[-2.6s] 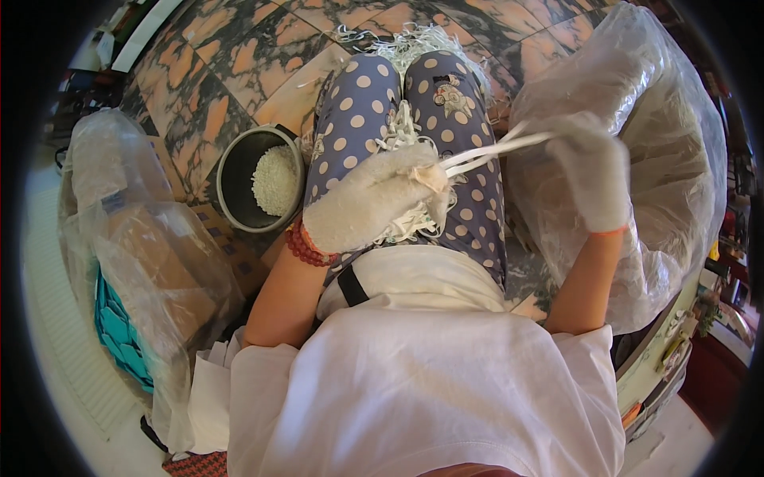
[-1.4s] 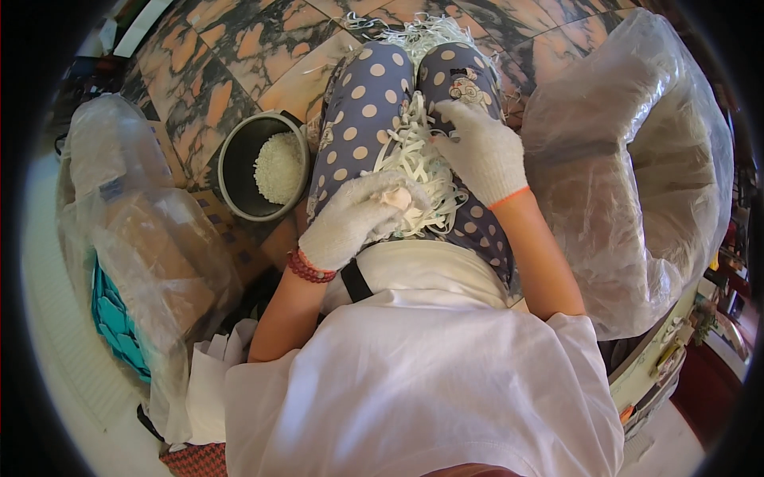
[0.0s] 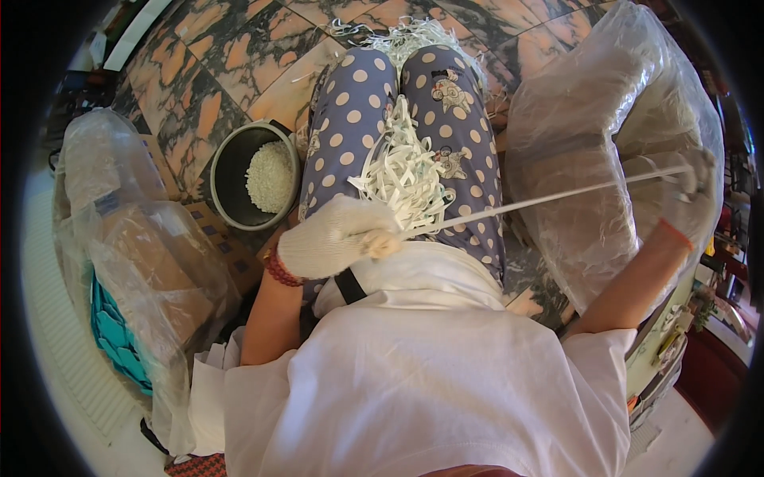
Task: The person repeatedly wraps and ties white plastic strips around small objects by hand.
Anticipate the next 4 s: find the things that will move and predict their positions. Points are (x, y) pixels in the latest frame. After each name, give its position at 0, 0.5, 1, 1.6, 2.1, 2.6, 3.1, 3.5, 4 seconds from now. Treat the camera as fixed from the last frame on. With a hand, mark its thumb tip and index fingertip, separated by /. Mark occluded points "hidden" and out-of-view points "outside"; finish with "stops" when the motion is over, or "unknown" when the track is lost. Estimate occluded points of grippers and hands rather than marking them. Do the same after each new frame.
white plastic strip: hidden hidden hidden (402, 160) (467, 143) (504, 191) (570, 194) (657, 210) hidden
left hand: (386, 236)/(371, 248) (290, 172)/(304, 173) (269, 177)/(266, 172) (306, 150)/(302, 130) (439, 188)/(450, 197) (411, 247)/(394, 262) (351, 256)/(349, 262) (360, 237)/(362, 245) (315, 161)/(337, 169)
right hand: (706, 165)/(702, 151) (694, 181)/(693, 175) (505, 151)/(500, 137) (421, 134)/(412, 128) (480, 120)/(473, 120) (626, 99)/(614, 81) (709, 160)/(719, 155) (722, 177)/(722, 173) (499, 166)/(486, 148)

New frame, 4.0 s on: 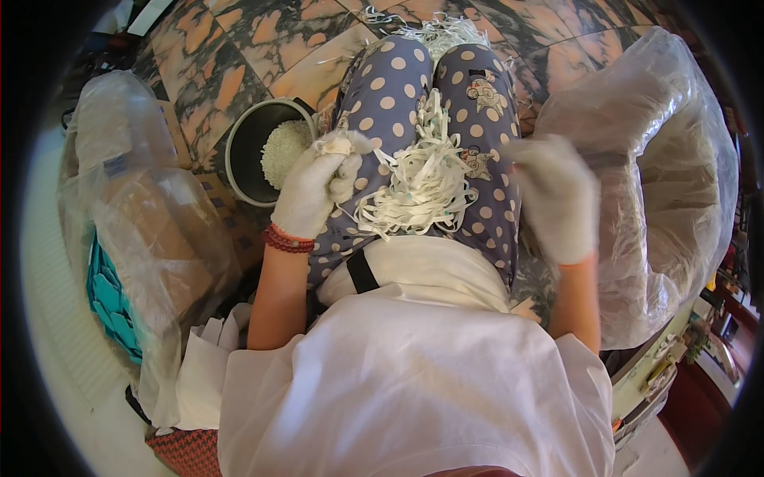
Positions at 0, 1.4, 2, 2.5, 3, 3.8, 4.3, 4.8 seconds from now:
white plastic strip: hidden hidden hidden (426, 166) (480, 144) (664, 215) hidden hidden
left hand: (342, 142)/(363, 153) (436, 232)/(441, 239) (383, 173)/(391, 199) (405, 87)/(427, 83) (477, 177)/(477, 190) (308, 149)/(319, 159) (290, 154)/(276, 145) (318, 131)/(310, 117)
right hand: (526, 173)/(516, 153) (657, 141)/(643, 137) (713, 191)/(720, 187) (426, 191)/(416, 183) (490, 158)/(475, 148) (725, 217)/(730, 208) (571, 162)/(569, 143) (461, 153)/(460, 145)

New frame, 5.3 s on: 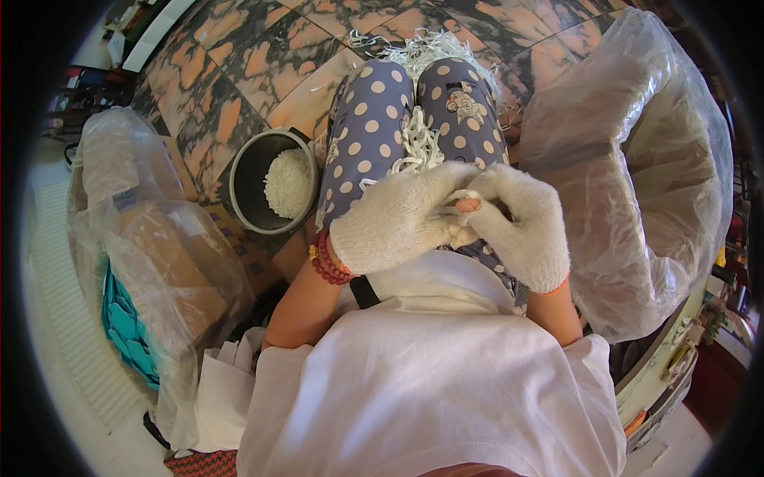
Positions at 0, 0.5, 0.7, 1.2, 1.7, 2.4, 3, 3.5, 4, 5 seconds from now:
white plastic strip: (461, 197) (472, 165) (459, 130) (424, 194) (430, 206) (463, 193) (544, 224) (553, 244) hidden hidden
left hand: (457, 222)/(472, 181) (400, 195)/(428, 199) (402, 165)/(428, 173) (451, 215)/(456, 222) (449, 235)/(454, 239) (432, 223)/(437, 231) (420, 279)/(408, 285) (385, 273)/(380, 287) (383, 248)/(379, 262) (373, 188)/(373, 179)
right hand: (464, 203)/(469, 201) (551, 149)/(538, 149) (528, 168)/(525, 164) (483, 200)/(466, 174) (471, 205)/(447, 177) (490, 179)/(476, 171) (695, 137)/(692, 153) (738, 199)/(738, 196) (735, 224)/(739, 225) (422, 183)/(414, 162)

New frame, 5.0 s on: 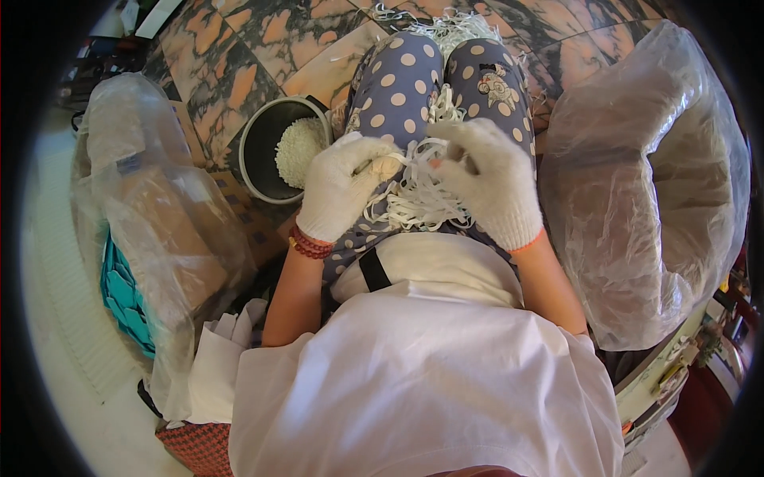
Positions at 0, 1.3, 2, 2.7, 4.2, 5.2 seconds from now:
white plastic strip: (414, 157) (565, 173) (630, 155) hidden hidden hidden
left hand: (393, 164)/(394, 155) (380, 210)/(375, 218) (291, 155)/(300, 150) (360, 137)/(359, 105) (293, 152)/(289, 144) (299, 144)/(296, 144)
right hand: (446, 164)/(440, 141) (719, 155)/(712, 139) (549, 132)/(540, 113) (452, 148)/(447, 140) unknown

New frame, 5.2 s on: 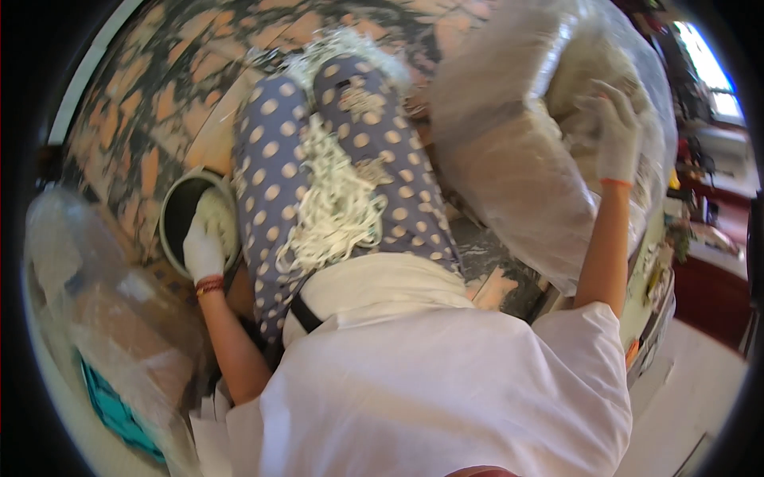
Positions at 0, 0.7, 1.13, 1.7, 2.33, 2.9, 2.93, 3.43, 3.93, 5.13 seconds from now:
white plastic strip: hidden (463, 144) (446, 162) (433, 187) (486, 162) (469, 166) (470, 162) (588, 122) (587, 129) hidden
left hand: (210, 216)/(209, 217) (246, 229)/(250, 224) (293, 252)/(282, 229) (302, 231)/(298, 223) (300, 225)/(292, 188) (377, 219)/(378, 229) (375, 225)/(369, 237) (301, 237)/(314, 243) (333, 209)/(345, 192) (494, 88)/(468, 71)
right hand: (598, 99)/(590, 86) (369, 205)/(366, 201) (339, 240)/(331, 233) (343, 226)/(331, 219) (487, 142)/(484, 128) (501, 122)/(488, 115) (533, 116)/(521, 106) (643, 106)/(639, 90) (638, 106)/(611, 91) (414, 206)/(399, 178)

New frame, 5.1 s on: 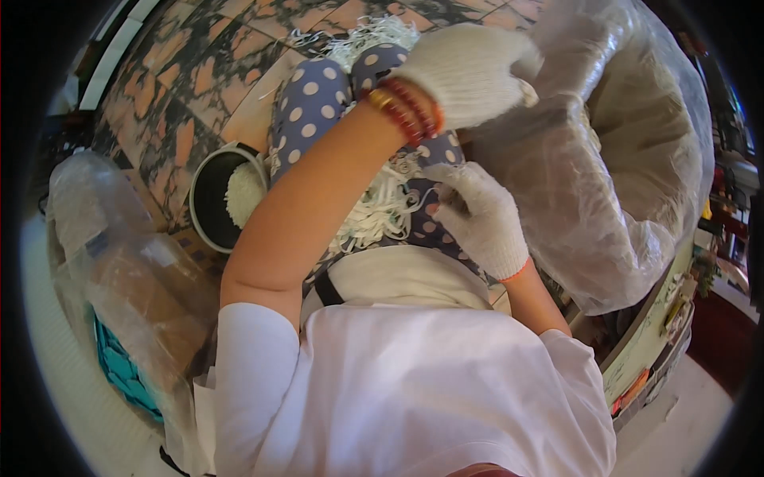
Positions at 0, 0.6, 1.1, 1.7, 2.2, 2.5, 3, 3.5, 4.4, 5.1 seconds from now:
dark metal pot of white pieces: (229, 197) (229, 197) (229, 197) (229, 197) (229, 197) (229, 197) (229, 197) (229, 197) (238, 207) (221, 217)
white plastic strip: hidden (397, 172) (471, 188) (423, 193) (503, 209) (511, 216) (271, 197) (301, 158) hidden hidden
left hand: (538, 93)/(513, 72) (366, 165)/(375, 159) (413, 223)/(420, 211) (395, 227)/(403, 237) (380, 281)/(369, 285) (349, 285)/(344, 292) (237, 199)/(247, 193) (257, 204)/(256, 197) (285, 220)/(275, 215) (277, 188)/(260, 171)
right hand: (446, 204)/(433, 174) (428, 181)/(421, 173) (500, 175)/(493, 174) (434, 192)/(427, 202) (649, 107)/(648, 131) (695, 128)/(693, 140) (337, 218)/(337, 206) (407, 122)/(394, 108) (551, 136)/(547, 116) (400, 134)/(384, 126)

